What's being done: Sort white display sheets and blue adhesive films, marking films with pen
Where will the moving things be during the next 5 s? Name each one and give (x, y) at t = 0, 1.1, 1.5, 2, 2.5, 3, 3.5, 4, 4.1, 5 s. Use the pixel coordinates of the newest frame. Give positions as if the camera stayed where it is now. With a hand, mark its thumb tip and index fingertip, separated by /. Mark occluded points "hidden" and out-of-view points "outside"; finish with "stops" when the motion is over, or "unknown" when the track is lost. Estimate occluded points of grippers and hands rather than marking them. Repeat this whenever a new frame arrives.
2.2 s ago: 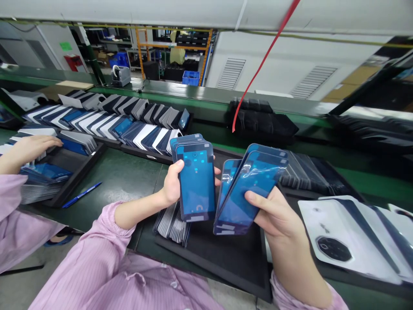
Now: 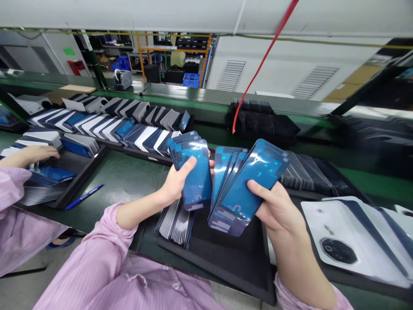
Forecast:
stack of blue-film phone back panels: (248, 188) (248, 188) (253, 197) (247, 211) (244, 232) (255, 226) (250, 241) (243, 246) (243, 245) (240, 239)
small bunch of blue-film phone back panels: (193, 172) (191, 175) (193, 179) (198, 180) hidden hidden hidden hidden hidden hidden
left hand: (197, 157)/(206, 156) (187, 150)/(207, 153) (187, 160)/(211, 159) (216, 186)/(216, 171) (245, 230)/(243, 207) (276, 274)/(244, 190) (253, 267)/(260, 225) (260, 271)/(247, 198) (257, 268)/(247, 200) (255, 264)/(247, 197)
right hand: (245, 178)/(242, 167) (251, 173)/(250, 159) (257, 180)/(247, 166) (255, 208)/(257, 184) (252, 225)/(249, 204) (237, 227)/(253, 222) (220, 272)/(224, 218) (231, 269)/(224, 217) (232, 266)/(224, 218) (223, 266)/(225, 208)

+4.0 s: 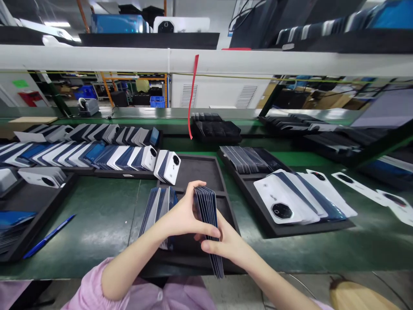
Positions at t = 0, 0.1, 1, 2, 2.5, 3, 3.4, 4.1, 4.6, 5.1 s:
stack of blue-film phone back panels: (208, 224) (208, 224) (206, 219) (205, 222) (200, 222) (215, 234) (225, 248) (224, 256) (224, 259) (222, 263)
left hand: (220, 237)/(207, 187) (218, 236)/(206, 188) (215, 232)/(206, 185) (213, 229)/(205, 190) (212, 228)/(202, 191) (223, 267)/(213, 196) (227, 278)/(217, 223) (231, 296)/(219, 226) (232, 302)/(218, 231) (230, 304)/(217, 234)
right hand: (201, 245)/(194, 208) (201, 242)/(194, 209) (195, 244)/(195, 201) (194, 251)/(194, 205) (187, 248)/(194, 207) (196, 248)/(201, 205) (197, 252)/(202, 211) (199, 255)/(201, 218) (197, 261)/(199, 220) (198, 263)/(201, 221)

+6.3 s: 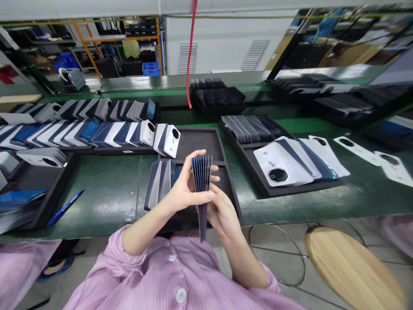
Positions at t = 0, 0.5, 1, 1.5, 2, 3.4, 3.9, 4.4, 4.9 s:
stack of blue-film phone back panels: (203, 188) (206, 193) (207, 195) (204, 195) (203, 195) (211, 189) (213, 188) (217, 193) (218, 184)
left hand: (219, 197)/(202, 151) (216, 212)/(201, 158) (223, 213)/(199, 159) (212, 207)/(198, 157) (211, 204)/(198, 157) (228, 229)/(211, 160) (226, 208)/(218, 176) (223, 231)/(223, 177) (180, 181)/(184, 163)
right hand: (209, 190)/(198, 183) (195, 215)/(191, 188) (200, 216)/(191, 194) (199, 221)/(190, 187) (197, 224)/(191, 188) unknown

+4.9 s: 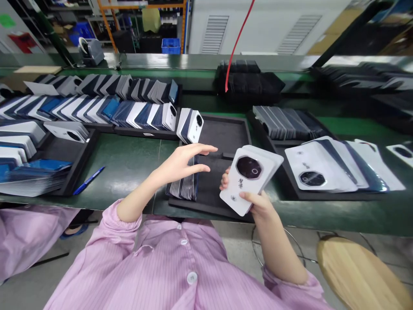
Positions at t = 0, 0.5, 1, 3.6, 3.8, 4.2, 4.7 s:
stack of blue-film phone back panels: (250, 179) (219, 189) (217, 188) (203, 181) stops
small stack of white phone back panels: (194, 127) (194, 127) (194, 127) hidden (195, 128) (201, 129) (209, 124)
left hand: (211, 171)/(217, 153) (196, 176)/(202, 163) (203, 211)/(207, 187) (166, 156)/(169, 151) (167, 158)/(170, 152) (167, 158)/(170, 152) (209, 133)/(198, 116)
right hand: (241, 192)/(228, 172) (229, 187)/(212, 177) (235, 182)/(218, 189) unknown

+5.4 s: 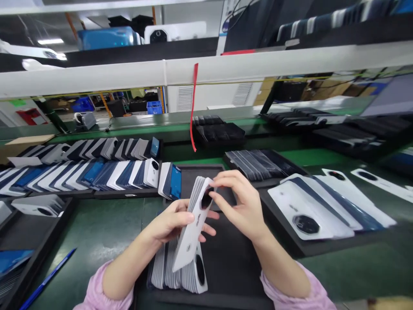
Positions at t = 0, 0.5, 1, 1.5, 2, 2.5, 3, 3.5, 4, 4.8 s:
stack of blue-film phone back panels: (194, 272) (194, 272) (194, 272) (194, 272) (186, 251) (185, 253) (184, 253) (204, 244) (206, 246) (213, 248)
small stack of white phone back panels: (192, 223) (204, 230) (201, 218) (146, 191) (141, 193) (135, 201) (137, 211) (123, 222) (127, 236) (134, 235)
blue pen: (46, 280) (46, 280) (46, 280) (46, 280) (46, 280) (46, 280) (46, 280) (46, 280) (46, 280) (68, 257)
left hand: (195, 216)/(210, 205) (211, 233)/(217, 209) (202, 210)/(214, 209) (149, 176)/(168, 172) (144, 177)/(168, 174) (142, 185)/(166, 184) (144, 192)/(169, 188) (130, 195)/(150, 189) (134, 225)/(129, 216) (72, 255)/(74, 257)
right hand: (213, 190)/(213, 188) (223, 196)/(222, 200) (220, 191)/(218, 195) (186, 260)/(191, 220) (181, 290)/(183, 248) (185, 284)/(182, 265) (189, 279)/(181, 260) (225, 268)/(211, 249) (209, 256)/(214, 260) (223, 250)/(226, 239)

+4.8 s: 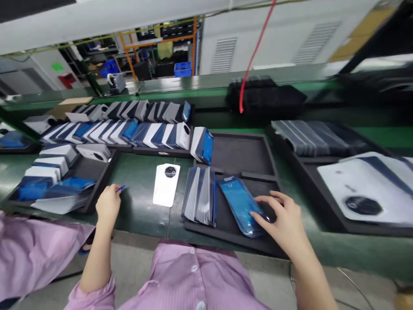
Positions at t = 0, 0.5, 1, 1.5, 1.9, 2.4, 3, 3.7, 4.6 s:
stack of blue-film phone back panels: (243, 205) (278, 230) (264, 218) (337, 200) (305, 241) (259, 218) (253, 217) (257, 221) (246, 215)
blue pen: (120, 189) (310, 226) (381, 277) (359, 248) (325, 214) (396, 293) (308, 269) (343, 282) (354, 276)
left hand: (123, 188)/(125, 190) (292, 227)/(309, 221) (229, 212)/(256, 208) (298, 216)/(274, 191) (284, 233)/(284, 224) (252, 203)/(260, 206) (239, 196)/(259, 207) (249, 205)/(255, 207) (231, 198)/(255, 203)
right hand: (253, 208)/(257, 201) (287, 221)/(279, 210) (380, 273)/(360, 268) (333, 250)/(329, 216) (281, 211)/(289, 191) (386, 308)/(388, 247) (254, 239)/(266, 250) (309, 232)/(292, 231) (317, 239)/(281, 239)

